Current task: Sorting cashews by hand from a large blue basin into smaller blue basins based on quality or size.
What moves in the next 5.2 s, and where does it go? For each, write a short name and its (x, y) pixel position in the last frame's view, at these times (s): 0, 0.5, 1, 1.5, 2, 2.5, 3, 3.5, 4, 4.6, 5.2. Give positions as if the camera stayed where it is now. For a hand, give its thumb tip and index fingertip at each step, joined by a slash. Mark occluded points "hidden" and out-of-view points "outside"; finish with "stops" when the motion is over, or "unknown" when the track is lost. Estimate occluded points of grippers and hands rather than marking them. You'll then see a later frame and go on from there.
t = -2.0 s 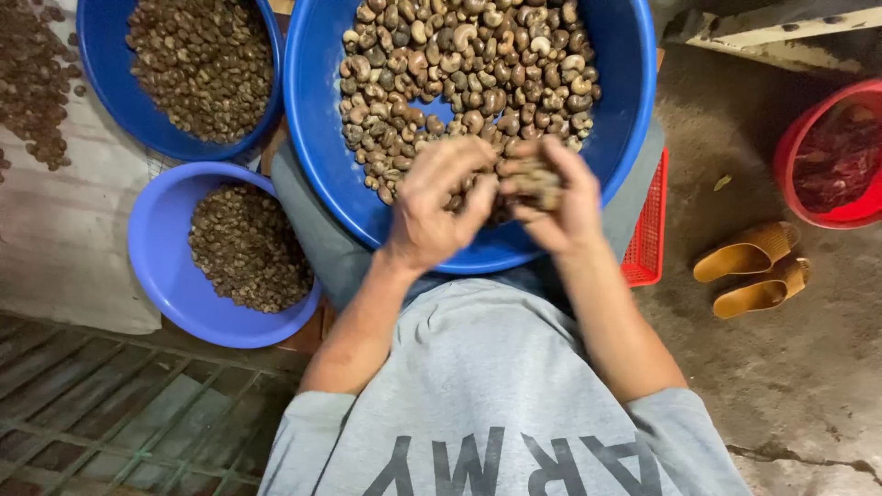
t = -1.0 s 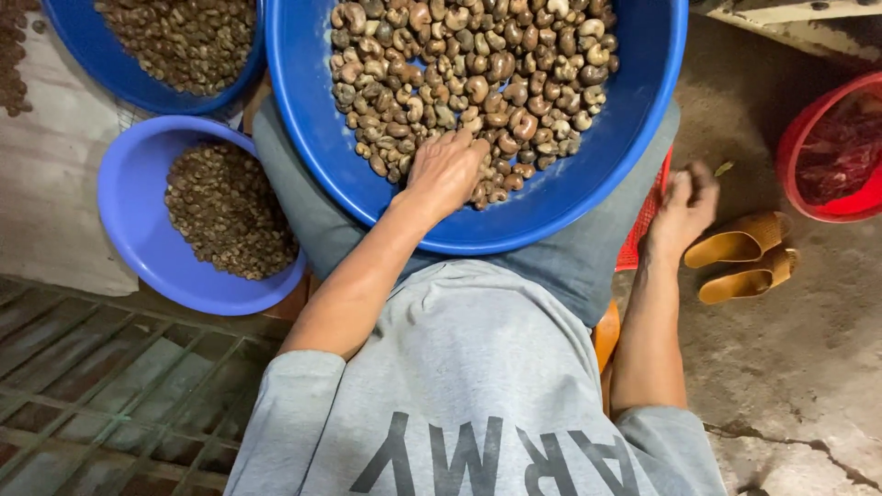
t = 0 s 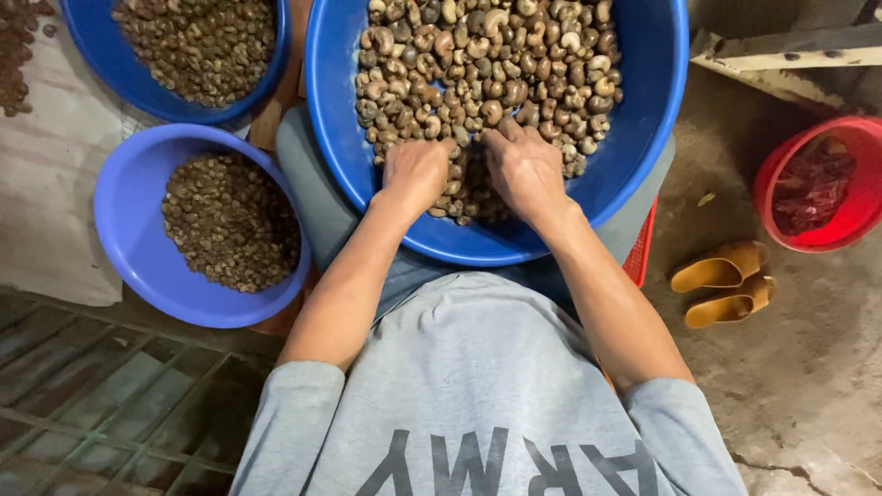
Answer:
left hand: (441, 162)/(450, 151) (444, 156)/(436, 150) (462, 166)/(447, 143) (466, 115)/(470, 133) (495, 162)/(481, 145) (493, 153)/(495, 165) (474, 126)/(472, 131) (513, 79)/(506, 67) (496, 120)/(481, 118) (471, 93)/(465, 66) (442, 74)/(440, 73)
right hand: (492, 148)/(491, 145) (486, 125)/(479, 116) (526, 144)/(517, 133) (551, 127)/(542, 134) (565, 120)/(557, 116) (572, 74)/(567, 68) (517, 59)/(528, 48) (589, 82)/(576, 98) (514, 93)/(518, 85) (494, 95)/(508, 86) (490, 108)/(499, 87)

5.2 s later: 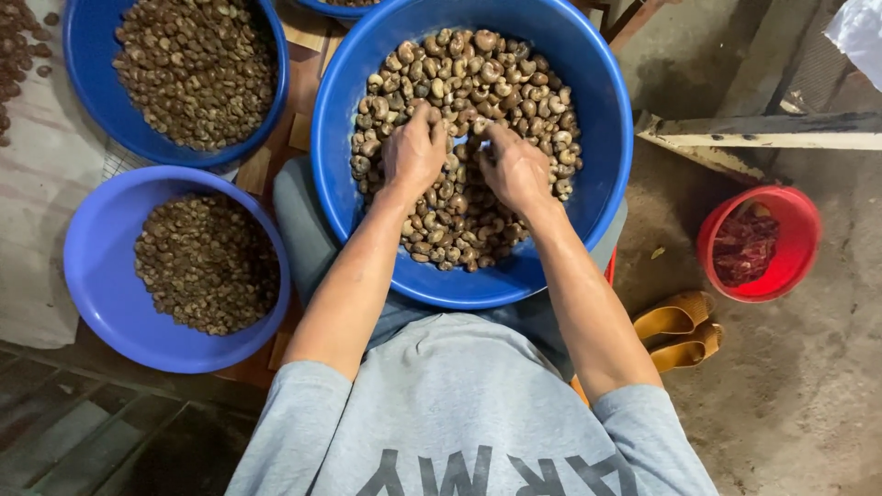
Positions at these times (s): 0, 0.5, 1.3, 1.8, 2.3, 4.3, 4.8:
handful of cashews: hidden (483, 139) hidden hidden (513, 164) outside hidden
left hand: (439, 126)/(437, 126) (442, 140)/(436, 122) (443, 154)/(427, 136) (436, 108)/(444, 130) (445, 179)/(447, 150) unknown
right hand: (480, 157)/(488, 141) (483, 133)/(480, 129) (492, 100)/(486, 103) (463, 149)/(473, 149) (510, 128)/(501, 146) outside unknown

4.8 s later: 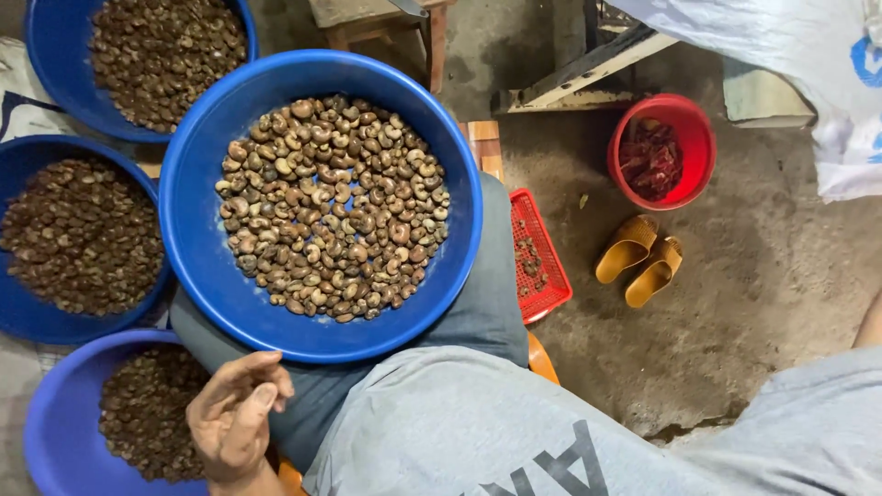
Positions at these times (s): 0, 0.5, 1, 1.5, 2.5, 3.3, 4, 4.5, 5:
left hand: (266, 394)/(269, 353) (307, 304)/(304, 283) (343, 290)/(336, 274) (347, 290)/(341, 276) (351, 290)/(347, 278) stops

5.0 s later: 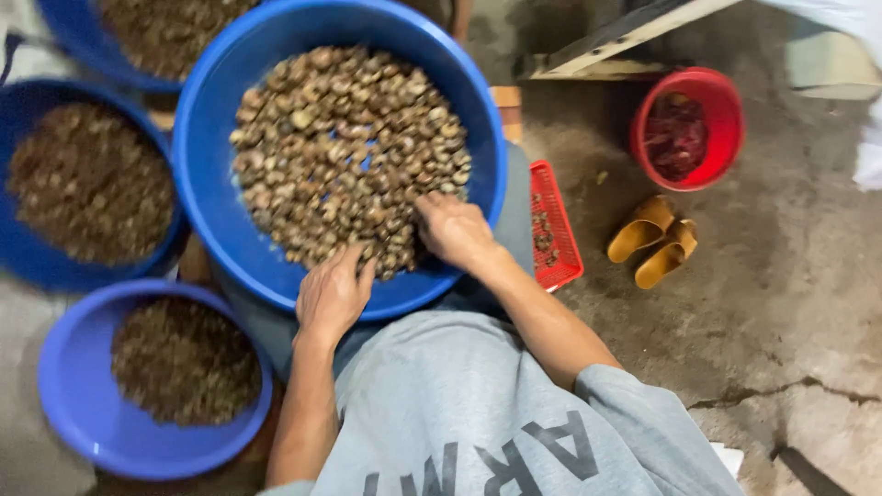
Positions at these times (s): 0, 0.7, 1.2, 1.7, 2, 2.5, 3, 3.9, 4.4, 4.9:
handful of cashews: hidden hidden hidden hidden (434, 216) hidden hidden hidden hidden (507, 164)
left hand: (368, 264)/(363, 251) (418, 171)/(422, 159) (392, 163)/(394, 154) (354, 159)/(361, 178) (377, 158)/(375, 148) (381, 168)/(374, 171) (305, 208)/(325, 206) (342, 231)/(352, 233) (347, 230)/(360, 228) (382, 220)/(386, 214)
right hand: (425, 229)/(423, 214) (420, 248)/(432, 242) (447, 174)/(446, 163) (439, 182)/(442, 157) (433, 192)/(419, 198) (416, 198)/(416, 215) (412, 207)/(413, 210) (420, 200)/(420, 196) (421, 185)/(410, 179) (524, 120)/(504, 142)

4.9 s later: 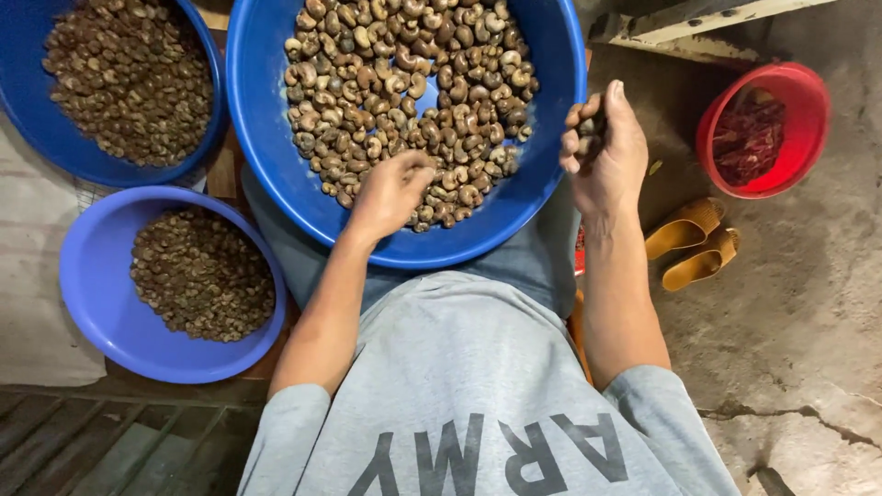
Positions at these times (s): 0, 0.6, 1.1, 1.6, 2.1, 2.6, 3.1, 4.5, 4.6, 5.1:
handful of cashews: (590, 135) hidden hidden (616, 108) (592, 135) (587, 145) (583, 148) hidden hidden hidden
left hand: (430, 173)/(435, 167) (461, 167)/(450, 162) (410, 166)/(418, 181) (462, 180)/(469, 179) (520, 152)/(520, 137) (511, 153)/(511, 144) (488, 141)/(486, 148) (424, 196)/(419, 180) (419, 193)/(420, 182) (372, 185)/(378, 183)
right hand: (624, 87)/(593, 110) (506, 137)/(502, 139) (477, 146)/(491, 142) (659, 65)/(620, 77) (627, 93)/(594, 118) (617, 98)/(589, 123) (612, 98)/(585, 123) (485, 155)/(486, 156) (488, 143)/(494, 149) (497, 125)/(503, 121)

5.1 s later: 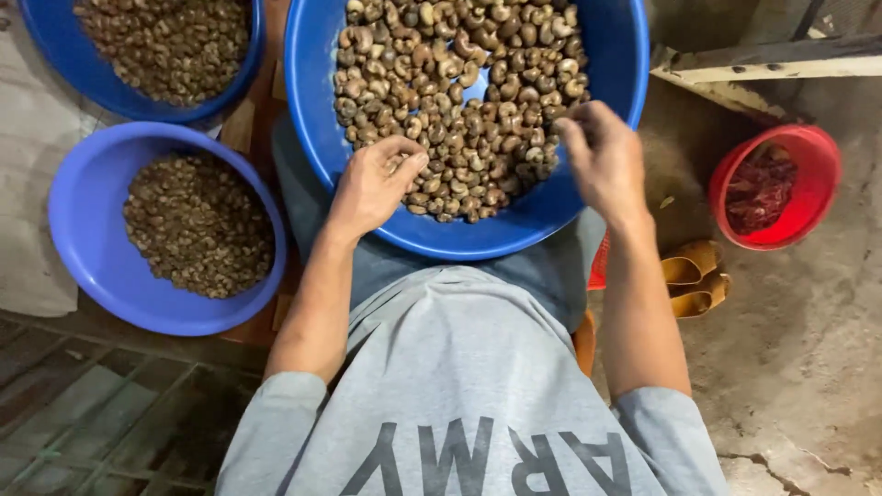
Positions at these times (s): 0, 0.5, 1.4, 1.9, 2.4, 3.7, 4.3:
left hand: (421, 161)/(426, 161) (424, 149)/(430, 152) (431, 129)/(429, 116) (431, 133)/(430, 109) (438, 124)/(433, 99) (497, 101)/(490, 91) (507, 171)/(506, 168)
right hand: (560, 126)/(566, 123) (498, 159)/(510, 150) (460, 116)/(457, 123) (453, 132)/(459, 128) (568, 47)/(576, 51) (553, 94)/(551, 103) (507, 129)/(474, 143)

